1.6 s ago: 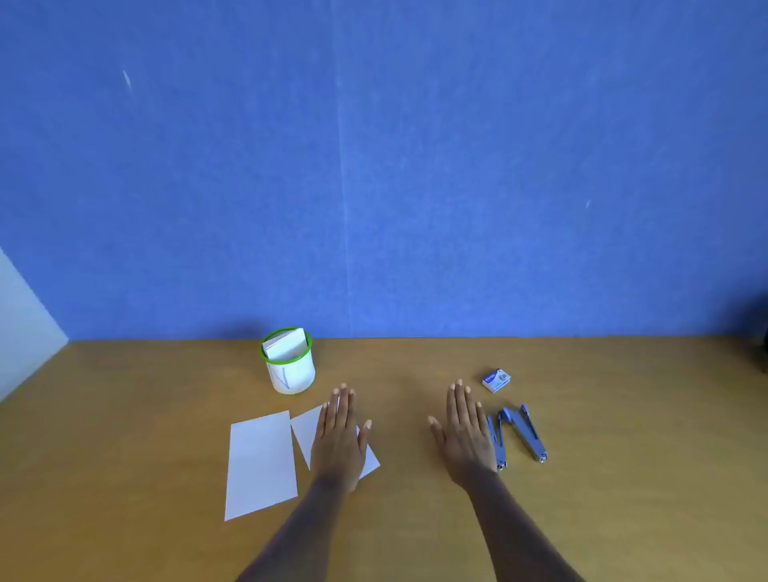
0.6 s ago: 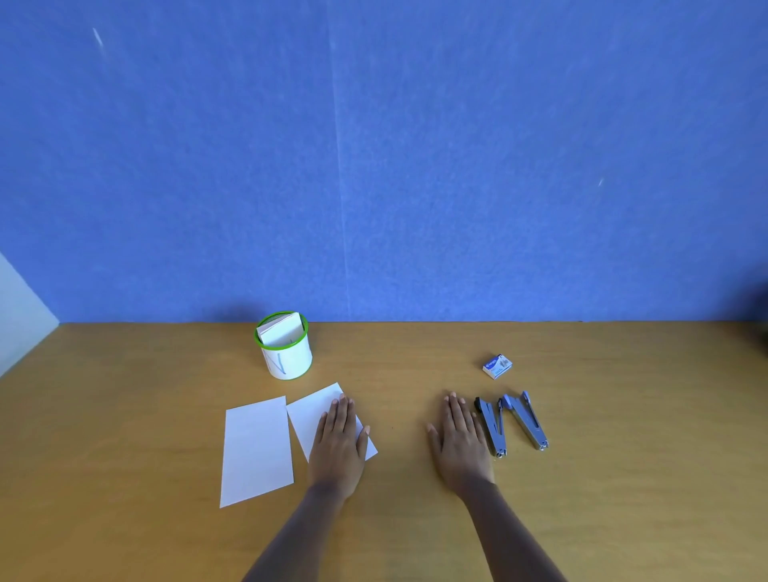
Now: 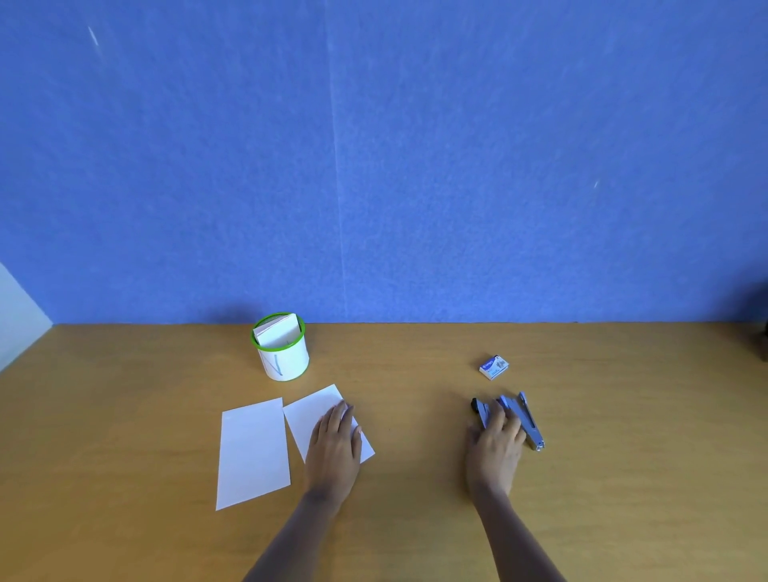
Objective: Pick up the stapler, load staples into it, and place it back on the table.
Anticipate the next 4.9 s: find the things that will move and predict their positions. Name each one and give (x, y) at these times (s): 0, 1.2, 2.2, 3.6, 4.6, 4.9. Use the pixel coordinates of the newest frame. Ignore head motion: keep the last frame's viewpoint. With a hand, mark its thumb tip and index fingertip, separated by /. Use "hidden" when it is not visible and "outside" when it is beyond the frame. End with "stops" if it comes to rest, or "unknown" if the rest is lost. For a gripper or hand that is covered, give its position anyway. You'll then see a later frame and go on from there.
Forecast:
metal stapler with black tip: (485, 418) (416, 378) (442, 390) (408, 415) (400, 396) (402, 388)
left hand: (357, 442)/(352, 420) (410, 376)/(414, 374) (434, 388)/(434, 379) (413, 385)/(423, 399) (403, 372)/(416, 382) (411, 376)/(409, 363)
right hand: (477, 430)/(495, 410) (417, 381)/(420, 363) (463, 380)/(447, 378) (419, 370)/(413, 359) (418, 371)/(409, 369) (406, 382)/(395, 376)

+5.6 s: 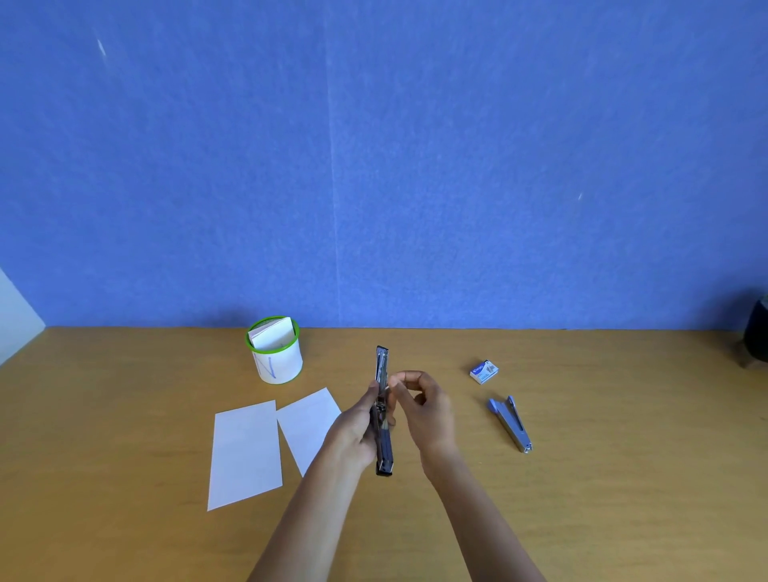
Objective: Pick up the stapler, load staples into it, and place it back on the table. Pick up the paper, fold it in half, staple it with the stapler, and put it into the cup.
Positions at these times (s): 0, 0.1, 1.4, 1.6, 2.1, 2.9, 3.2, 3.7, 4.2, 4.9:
metal stapler with black tip: (382, 412) (385, 413) (396, 415) (399, 405) (418, 378) (407, 405) (403, 416) stops
left hand: (382, 381)/(393, 394) (387, 383)/(398, 395) (398, 394)/(412, 390) (382, 415)/(402, 391) (397, 397)/(406, 397) (403, 415)/(403, 409) (403, 416)/(404, 427) (398, 423)/(397, 434) (392, 385)/(403, 393) (303, 333)/(306, 333)
right hand: (392, 378)/(392, 381) (398, 369)/(399, 375) (413, 361)/(411, 370) (419, 359)/(421, 362) (419, 366)/(424, 365) (417, 386)/(421, 395) (418, 400)/(427, 408) (415, 403)/(422, 410) (410, 394)/(398, 367) (436, 379)/(436, 339)

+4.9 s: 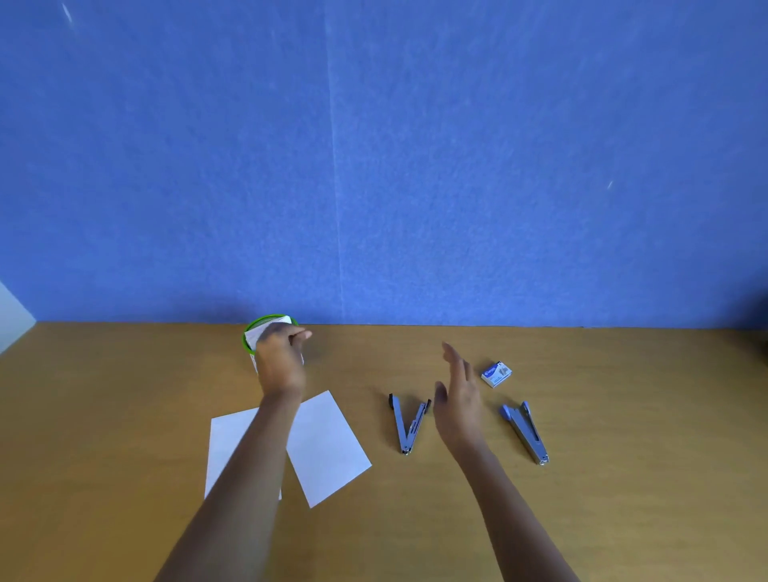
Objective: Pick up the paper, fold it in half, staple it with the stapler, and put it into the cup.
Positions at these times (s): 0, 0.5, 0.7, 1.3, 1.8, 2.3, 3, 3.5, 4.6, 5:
small blue and white staple box: (496, 374) (496, 374) (496, 374) (492, 368) (400, 379) (418, 372) (405, 388) (400, 395) (398, 401) (405, 397)
left hand: (303, 335)/(306, 335) (289, 331)/(292, 338) (296, 327)/(299, 338) (338, 353)/(339, 351) (395, 351)/(409, 362) (418, 364)/(435, 367) (434, 394)/(429, 357) (424, 389)/(425, 363) (427, 402)/(425, 369) (425, 405)/(424, 369)
right hand: (446, 386)/(447, 343) (469, 379)/(468, 356) (483, 367)/(489, 347) (486, 373)/(503, 358) (390, 398)/(400, 354) (409, 391)/(432, 348) (430, 366)/(421, 358) (422, 383)/(410, 375) (419, 384)/(412, 381) (440, 360)/(428, 352)

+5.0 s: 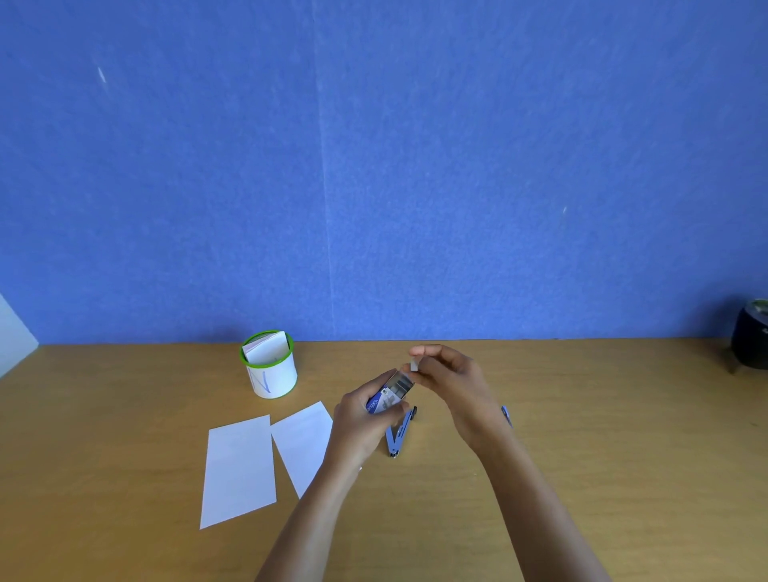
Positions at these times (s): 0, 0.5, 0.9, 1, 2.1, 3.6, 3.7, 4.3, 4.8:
metal stapler with black tip: (396, 432) (396, 432) (396, 432) (396, 432) (396, 432) (406, 395) (409, 393) (392, 391) (379, 411)
small blue and white staple box: (389, 392) (393, 397) (386, 400) (385, 402) (464, 372) (485, 383) stops
left hand: (408, 401)/(406, 369) (416, 406)/(404, 372) (412, 409)/(397, 369) (411, 410)/(397, 368) (397, 416)/(390, 395) (405, 400)/(407, 398) (404, 393)/(413, 391) (373, 374)/(388, 364) (375, 371)/(389, 366)
right hand: (419, 359)/(408, 352) (410, 375)/(400, 376) (399, 384)/(395, 385) (397, 384)/(390, 386) (451, 374)/(480, 364) (441, 377)/(433, 385) (430, 372)/(415, 388) (417, 390)/(423, 379) (408, 413)/(403, 388)

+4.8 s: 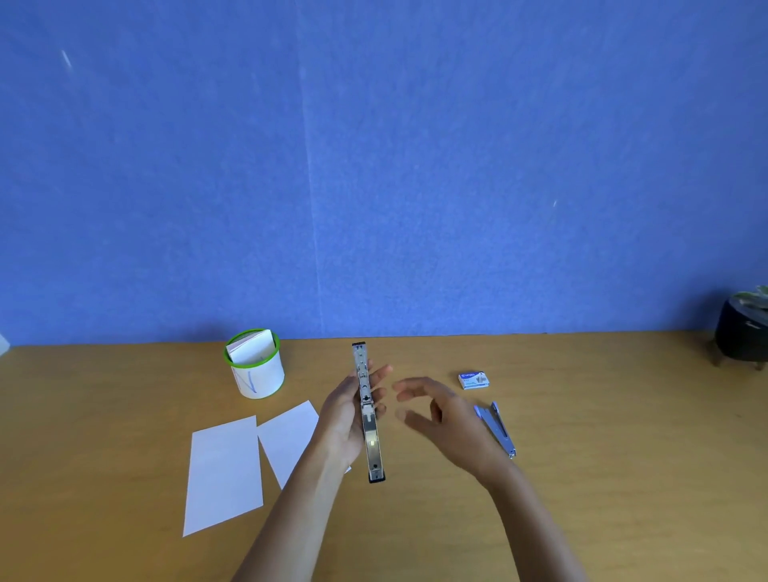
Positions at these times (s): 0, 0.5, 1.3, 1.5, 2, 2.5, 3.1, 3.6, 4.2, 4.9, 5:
metal stapler with black tip: (368, 412) (382, 420) (394, 395) (390, 397) (393, 393) (398, 398) (404, 394) (401, 395) (374, 387) stops
short silver strip of staples: hidden hidden hidden hidden hidden hidden hidden hidden (436, 364) (405, 367) (400, 369)
left hand: (364, 371)/(378, 364) (386, 372)/(413, 387) (400, 388)/(406, 394) (402, 382)/(400, 388) (398, 389)/(402, 366) (408, 406)/(403, 392) (411, 394)/(404, 387) (410, 405)/(405, 386) (385, 388)/(378, 374) (389, 388)/(388, 373) (390, 388)/(389, 373)
right hand: (398, 413)/(392, 388) (404, 357)/(396, 353) (408, 368)/(400, 364) (406, 364)/(399, 360) (403, 362)/(395, 358) (415, 366)/(406, 362) (428, 373)/(424, 369) (435, 374)/(432, 373) (442, 369)/(437, 360) (409, 369)/(407, 362) (406, 371)/(403, 360)

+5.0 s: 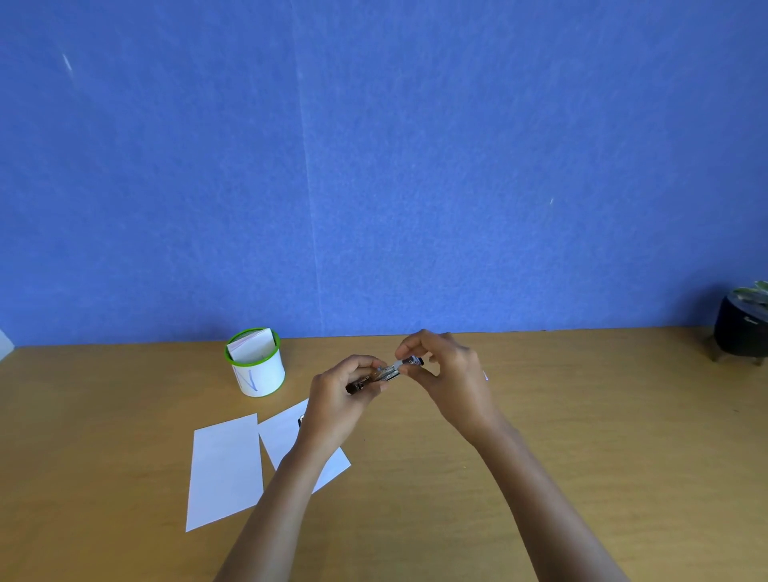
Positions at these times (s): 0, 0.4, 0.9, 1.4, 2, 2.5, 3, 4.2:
metal stapler with black tip: (370, 382) (371, 381) (373, 383) (367, 389) (354, 400) (364, 387) (366, 387) (366, 381)
short silver strip of staples: (397, 365) (395, 368) (393, 374) (389, 381) (380, 390) (386, 372) (388, 369) hidden
left hand: (388, 384)/(387, 369) (388, 384)/(388, 366) (390, 388)/(385, 374) (389, 394)/(385, 378) (365, 391)/(375, 381) (377, 383)/(382, 370) (384, 383)/(379, 369) (380, 376)/(374, 373)
right hand: (403, 367)/(400, 356) (399, 372)/(402, 358) (395, 373)/(398, 359) (399, 380)/(396, 372) (383, 392)/(383, 392) (391, 380)/(386, 376) (394, 375)/(390, 371) (404, 358)/(409, 343)

